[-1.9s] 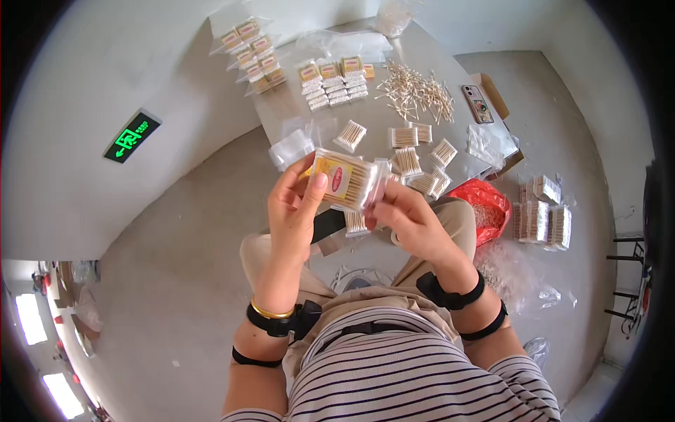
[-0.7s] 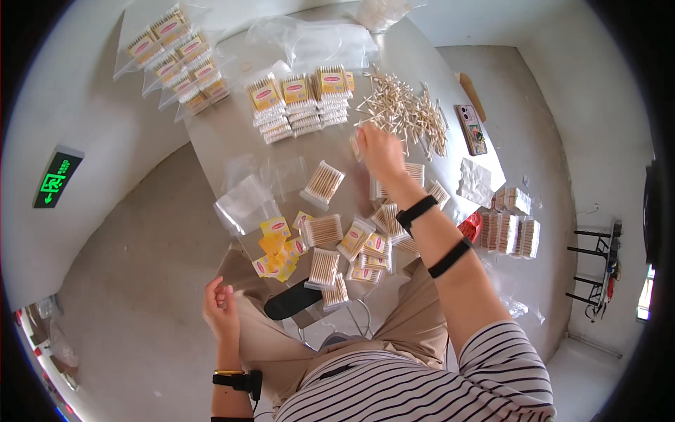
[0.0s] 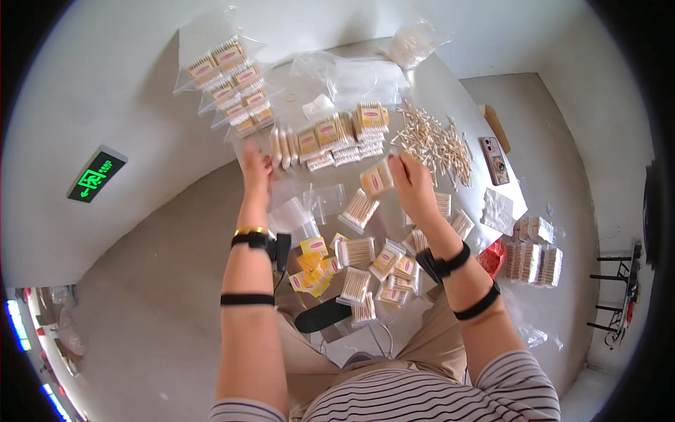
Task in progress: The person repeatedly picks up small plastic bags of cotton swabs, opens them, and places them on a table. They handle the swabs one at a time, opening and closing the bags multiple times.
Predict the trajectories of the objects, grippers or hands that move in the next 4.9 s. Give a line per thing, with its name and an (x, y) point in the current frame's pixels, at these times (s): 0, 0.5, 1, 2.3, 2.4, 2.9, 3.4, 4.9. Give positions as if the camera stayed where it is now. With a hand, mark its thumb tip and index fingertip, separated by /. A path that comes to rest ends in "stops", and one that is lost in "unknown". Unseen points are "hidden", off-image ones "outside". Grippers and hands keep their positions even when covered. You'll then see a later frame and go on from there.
small bag of cotton swabs: (378, 177) (381, 209) (376, 210) (444, 337) (454, 351) (427, 324) (359, 219) (320, 148)
left hand: (251, 146)/(253, 143) (259, 144)/(264, 145) (244, 153)/(242, 152) outside/(408, 359) outside/(424, 394) (432, 411)/(394, 374) (365, 237)/(345, 228) (355, 207)/(345, 198)
right hand: (391, 158)/(396, 173) (393, 187)/(395, 205) (389, 183)/(384, 199) (468, 297)/(419, 290) (471, 313)/(421, 305) (455, 289)/(415, 271) (403, 231)/(402, 213) (423, 225)/(419, 224)

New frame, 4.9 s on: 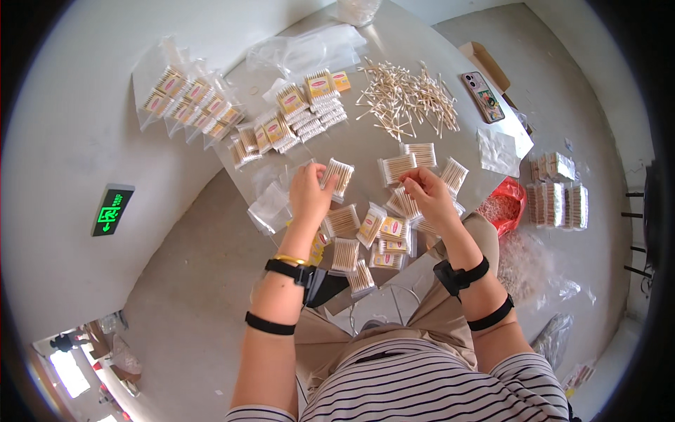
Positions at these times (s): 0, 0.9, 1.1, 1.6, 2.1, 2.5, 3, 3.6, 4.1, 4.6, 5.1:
small bag of cotton swabs: (336, 178) (395, 300) (397, 342) (352, 304) (348, 172) (387, 183) (389, 235) (355, 181) hidden hidden hidden
small bag of cotton swabs: (398, 168) (398, 168) (398, 168) (398, 168) (398, 168) (400, 166) (398, 207) (368, 165) stops
small bag of cotton swabs: (420, 155) (420, 155) (420, 155) (420, 155) (420, 155) (420, 155) (420, 155) (407, 160) (430, 221) (436, 314) (460, 184)
left hand: (334, 177)/(322, 170) (420, 335)/(413, 315) (419, 380)/(412, 370) (368, 328)/(357, 300) (350, 172)/(339, 173) (377, 182)/(381, 172) (381, 223)/(385, 214) (356, 166)/(336, 137) (401, 227)/(423, 209) (432, 312)/(442, 304) (418, 272)/(402, 228)
right hand: (404, 180)/(401, 180) (394, 311)/(394, 272) (405, 342)/(398, 335) (367, 348)/(369, 322) (409, 174)/(416, 175) (403, 177)/(408, 163) (442, 166)/(439, 153) (420, 165)/(425, 147) (443, 243)/(453, 208) (461, 347)/(480, 320) (472, 183)/(470, 180)

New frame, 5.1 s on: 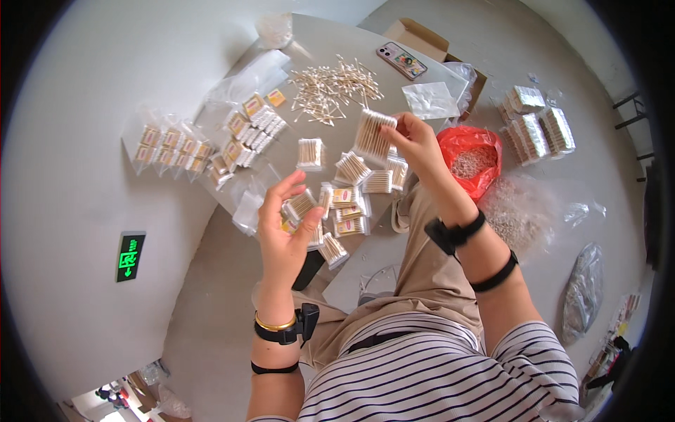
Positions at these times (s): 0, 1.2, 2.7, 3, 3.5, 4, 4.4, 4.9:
small bag of cotton swabs: (374, 135) (335, 145) stops
small bag of cotton swabs: hidden (374, 158) (371, 364) (369, 381) (361, 405) (350, 413) (346, 415) (379, 168)
left hand: (324, 206)/(301, 176) (353, 195)/(337, 166) (367, 353)/(349, 339) (373, 376)/(349, 349) (372, 373)/(349, 369) (364, 374)/(349, 378) (361, 367)/(347, 372) (329, 231)/(309, 212)
right hand: (381, 128)/(383, 128) (367, 169)/(367, 149) (393, 356)/(373, 325) (388, 363)/(367, 337) (378, 373)/(357, 359) (374, 375)/(351, 363) (373, 373)/(352, 358) (382, 175)/(389, 158)

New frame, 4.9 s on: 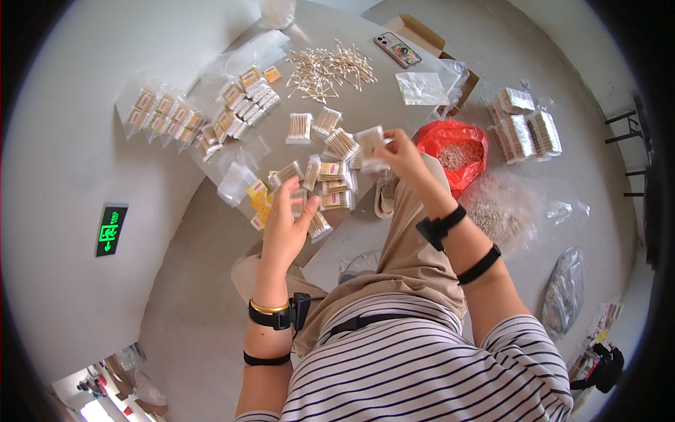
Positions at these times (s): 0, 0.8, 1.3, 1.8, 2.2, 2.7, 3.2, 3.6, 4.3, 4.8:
small bag of cotton swabs: (369, 142) (361, 117) stops
small bag of cotton swabs: (341, 143) (335, 142) (356, 197) (390, 120) (381, 108) stops
small bag of cotton swabs: hidden hidden (338, 143) (338, 143) (338, 143) (343, 154) (374, 231) (359, 310) (340, 341) (323, 327)
left hand: (317, 197)/(298, 179) (333, 160)/(315, 144) (365, 210)/(363, 181) (328, 171)/(315, 155) (336, 153)/(324, 145) (351, 160)/(340, 146) (372, 230)/(355, 207) (348, 322)/(330, 314) (353, 355)/(324, 354) (349, 352)/(326, 348)
right hand: (371, 151)/(379, 137) (343, 151)/(349, 145) (366, 197)/(357, 169) (388, 130)/(393, 134) (382, 133)/(391, 126) (380, 143)/(373, 129) (383, 254)/(370, 218) (371, 318)/(349, 307) (350, 343)/(326, 334) (343, 326)/(321, 326)

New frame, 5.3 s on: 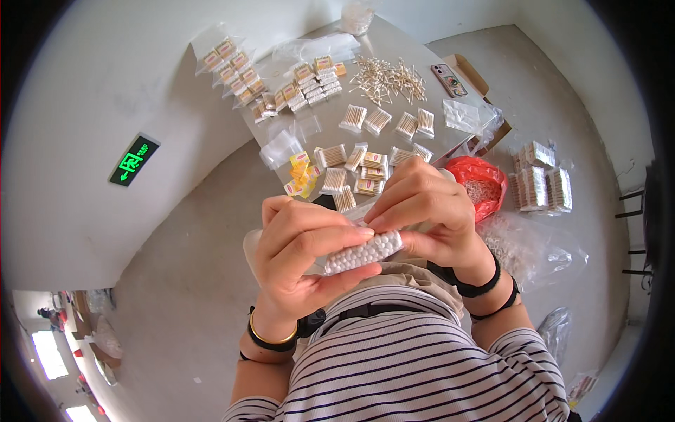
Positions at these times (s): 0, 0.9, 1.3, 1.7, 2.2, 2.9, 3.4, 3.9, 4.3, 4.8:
small bag of cotton swabs: (363, 248) (314, 191) (317, 191) (308, 195) (315, 204) (333, 186) (330, 191) (298, 197) (340, 240) (335, 265)
left hand: (379, 259)/(364, 230) (300, 208)/(270, 191) (313, 204)/(274, 179) (275, 185)/(296, 188) (288, 202)/(304, 202) (285, 228)/(298, 229) (292, 224)/(300, 226) (291, 210)/(278, 200) (331, 262)/(321, 249) (334, 282)/(327, 278)
right hand: (380, 257)/(376, 226) (344, 151)/(352, 170) (345, 151)/(358, 175) (313, 168)/(329, 185) (312, 184)/(325, 191) (320, 188)/(329, 190) (323, 181)/(333, 183) (324, 194)/(313, 189) (328, 239)/(321, 225) (357, 284)/(337, 239)

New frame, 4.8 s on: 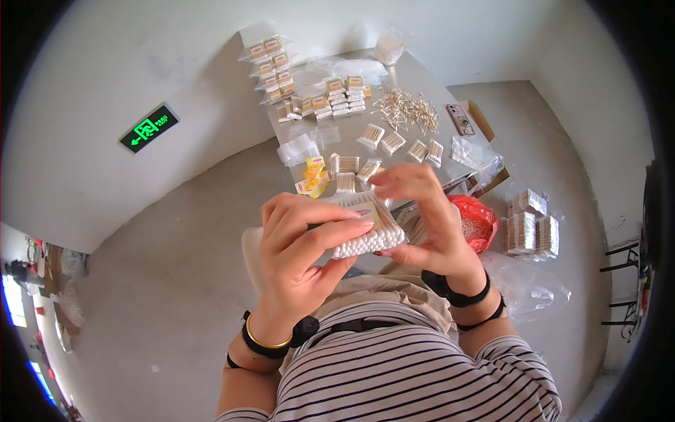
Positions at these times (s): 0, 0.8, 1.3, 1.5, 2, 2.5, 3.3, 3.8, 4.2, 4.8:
small bag of cotton swabs: (364, 226) (389, 249) (386, 252) (385, 249) (378, 242) (375, 243) (362, 246) (371, 253) (396, 261) (401, 261)
left hand: (358, 245)/(364, 226) (368, 266)/(365, 258) (380, 277)/(364, 264) (382, 283)/(359, 267) (376, 276)/(344, 290) (355, 270)/(360, 285) (350, 278)/(366, 295) (364, 270)/(356, 269) (366, 274)/(357, 268) (364, 269)/(358, 259)
right hand: (380, 248)/(376, 194) (408, 260)/(406, 241) (405, 262)/(401, 247) (408, 262)/(403, 249) (400, 269)/(410, 267) (396, 259)/(408, 261) (384, 260)/(396, 256) (383, 277)/(379, 254) (383, 291)/(375, 259) (385, 279)/(377, 255)

